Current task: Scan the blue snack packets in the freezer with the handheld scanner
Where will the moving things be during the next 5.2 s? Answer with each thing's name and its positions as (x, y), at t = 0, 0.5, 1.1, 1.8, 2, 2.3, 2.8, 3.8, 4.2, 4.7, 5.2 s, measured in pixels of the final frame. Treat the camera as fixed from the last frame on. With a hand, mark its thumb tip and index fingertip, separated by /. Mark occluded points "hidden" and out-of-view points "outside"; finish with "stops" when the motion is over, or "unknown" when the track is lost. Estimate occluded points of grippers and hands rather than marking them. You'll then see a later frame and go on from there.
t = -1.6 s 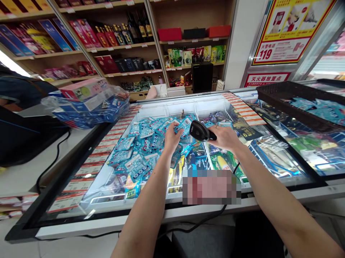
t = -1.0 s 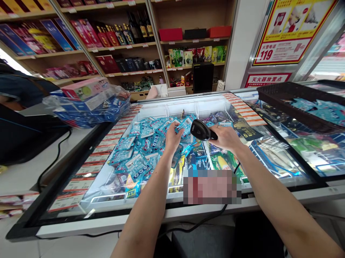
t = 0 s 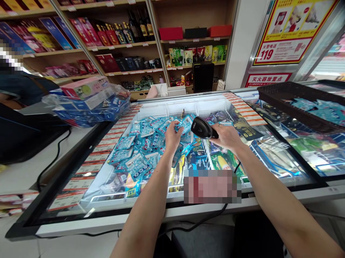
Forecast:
black handheld barcode scanner: (203, 129) (215, 117) (222, 119) (219, 119) (218, 119) (217, 120) (214, 123) (212, 126) (212, 127) (212, 128) (221, 119)
blue snack packet: hidden hidden (211, 128) (207, 128) (199, 124) (196, 123) (194, 123) stops
left hand: (183, 128)/(180, 124) (185, 130)/(186, 124) (193, 131)/(194, 128) (210, 131)/(204, 122) (201, 127)/(197, 123) (192, 127)/(189, 126) (192, 127)/(189, 127) (192, 127)/(189, 127) (192, 127)/(189, 126) (192, 127)/(189, 126) (188, 126)/(182, 119)
right hand: (210, 137)/(211, 130) (219, 127)/(223, 121) (225, 128)/(229, 122) (224, 128)/(227, 122) (223, 129)/(226, 122) (222, 130)/(225, 124) (220, 133)/(222, 126) (219, 135)/(220, 128) (219, 136)/(220, 128) (218, 136)/(220, 129) (225, 130)/(228, 123)

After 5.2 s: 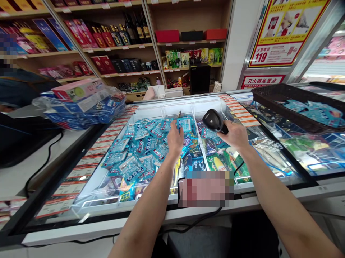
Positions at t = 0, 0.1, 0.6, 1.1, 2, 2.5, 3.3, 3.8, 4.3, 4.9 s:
black handheld barcode scanner: (215, 121) (216, 120) (216, 120) (215, 121) (210, 128) (207, 132) (206, 132) (212, 126) (224, 126) (227, 125)
blue snack packet: hidden hidden hidden (210, 134) (192, 127) (191, 126) (192, 126) (189, 124) (191, 121) (191, 121)
left hand: (183, 128)/(177, 121) (183, 129)/(175, 120) (192, 135)/(195, 132) (204, 141)/(207, 136) (192, 133)/(189, 123) (189, 131)/(186, 123) (190, 132)/(189, 122) (189, 131)/(187, 120) (196, 133)/(198, 126) (220, 139)/(210, 140)
right hand: (219, 132)/(222, 125) (220, 131)/(223, 124) (220, 131)/(223, 124) (220, 131)/(223, 124) (216, 137)/(217, 129) (214, 140)/(214, 132) (213, 140)/(214, 132) (218, 135)/(220, 128) (230, 136)/(232, 130) (231, 135)/(234, 128)

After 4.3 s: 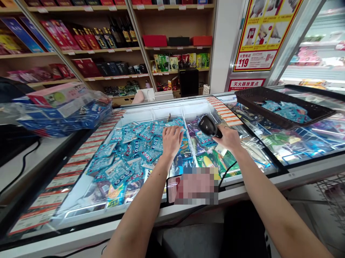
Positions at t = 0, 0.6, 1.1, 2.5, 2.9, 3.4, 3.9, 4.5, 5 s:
black handheld barcode scanner: (209, 127) (212, 126) (208, 128) (203, 134) stops
blue snack packet: hidden (202, 135) (191, 130) (188, 130) (188, 130) (188, 130) (188, 129) stops
left hand: (183, 134)/(185, 128) (206, 139)/(197, 141) (190, 133)/(186, 130) (187, 133)/(184, 128) (187, 133)/(184, 128) (187, 133)/(185, 128) (185, 132)/(183, 127) (183, 131)/(181, 127) (183, 131)/(181, 126)
right hand: (214, 136)/(217, 130) (216, 135)/(218, 128) (213, 137)/(215, 130) (210, 141)/(210, 134) stops

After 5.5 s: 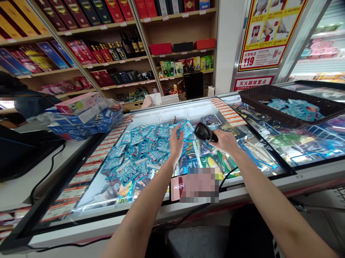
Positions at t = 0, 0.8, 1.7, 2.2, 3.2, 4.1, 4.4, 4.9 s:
black handheld barcode scanner: (205, 133) (217, 124) (211, 127) (206, 132) (209, 129) (215, 123) (212, 125) (205, 131)
blue snack packet: hidden (212, 138) (192, 130) (191, 129) (189, 129) hidden hidden hidden
blue snack packet: hidden hidden hidden hidden hidden (206, 131) (200, 130) (191, 127)
left hand: (184, 132)/(182, 127) (193, 135)/(196, 134) (191, 134)/(188, 129) unknown
right hand: (211, 140)/(212, 135) (218, 132)/(223, 128) (215, 135)/(219, 131) (211, 140)/(213, 136) (213, 137)/(216, 133) (217, 131)/(222, 129) (216, 134)/(219, 130) (210, 139)/(212, 135)

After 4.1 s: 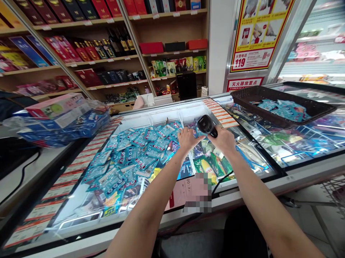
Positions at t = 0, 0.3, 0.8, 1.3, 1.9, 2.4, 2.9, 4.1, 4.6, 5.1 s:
black handheld barcode scanner: (207, 126) (204, 128) (197, 135) (194, 137) (193, 137) (193, 137) (193, 137) (194, 147) (191, 147) (195, 151)
blue snack packet: (198, 134) (193, 133) (182, 131) (180, 129) (179, 129) (179, 128) (180, 128) (178, 135) (179, 139) (179, 139)
left hand: (203, 136)/(195, 134) (194, 137)/(189, 131) (181, 138)/(177, 130) (177, 136)/(174, 129) (178, 136)/(174, 129) (178, 136)/(174, 130) (178, 136)/(174, 130) (171, 141)/(171, 137) unknown
right hand: (209, 135)/(214, 131) (208, 137)/(211, 133) (202, 143)/(204, 138) (199, 146)/(201, 139) (198, 146)/(200, 138) (198, 146)/(200, 139) (199, 147)/(200, 139) (194, 159)/(200, 145) (190, 164)/(196, 147) (190, 153)/(192, 134)

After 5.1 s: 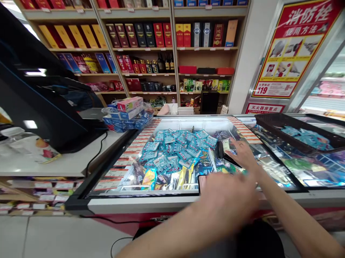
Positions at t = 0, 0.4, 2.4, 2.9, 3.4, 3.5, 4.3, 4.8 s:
black handheld barcode scanner: (224, 153) (224, 153) (224, 153) (224, 153) (224, 153) (224, 153) (202, 137) (195, 138)
right hand: (227, 151)/(230, 138) (219, 144)/(227, 124) unknown

